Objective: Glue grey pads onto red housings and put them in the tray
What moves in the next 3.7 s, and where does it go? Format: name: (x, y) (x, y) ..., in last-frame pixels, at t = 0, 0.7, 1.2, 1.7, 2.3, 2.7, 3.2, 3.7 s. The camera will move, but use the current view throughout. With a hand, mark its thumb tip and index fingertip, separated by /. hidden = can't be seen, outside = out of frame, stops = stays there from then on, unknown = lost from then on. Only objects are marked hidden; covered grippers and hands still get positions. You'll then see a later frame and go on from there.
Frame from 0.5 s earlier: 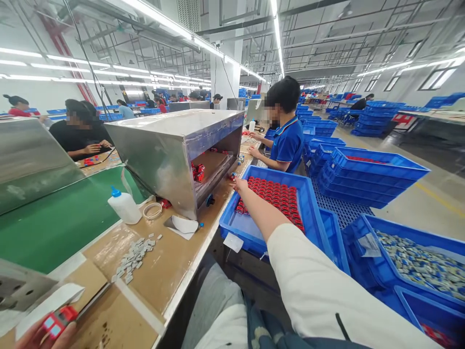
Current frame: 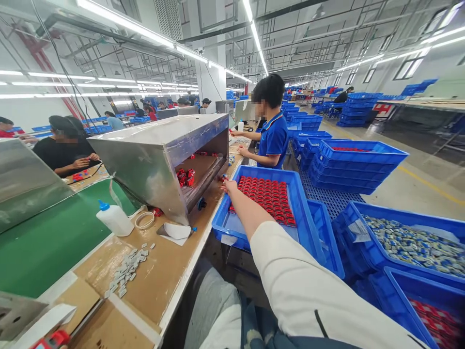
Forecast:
red housing with grey pads: hidden (62, 345) (75, 345) (80, 345) (72, 342) (70, 346) (74, 345) (71, 348)
right hand: (224, 175)/(224, 178) (128, 277)/(128, 272) (84, 326)/(94, 320) (86, 329)/(92, 329) (85, 334)/(94, 329) (87, 336)/(94, 340) (88, 339)/(99, 338) (83, 344)/(94, 341)

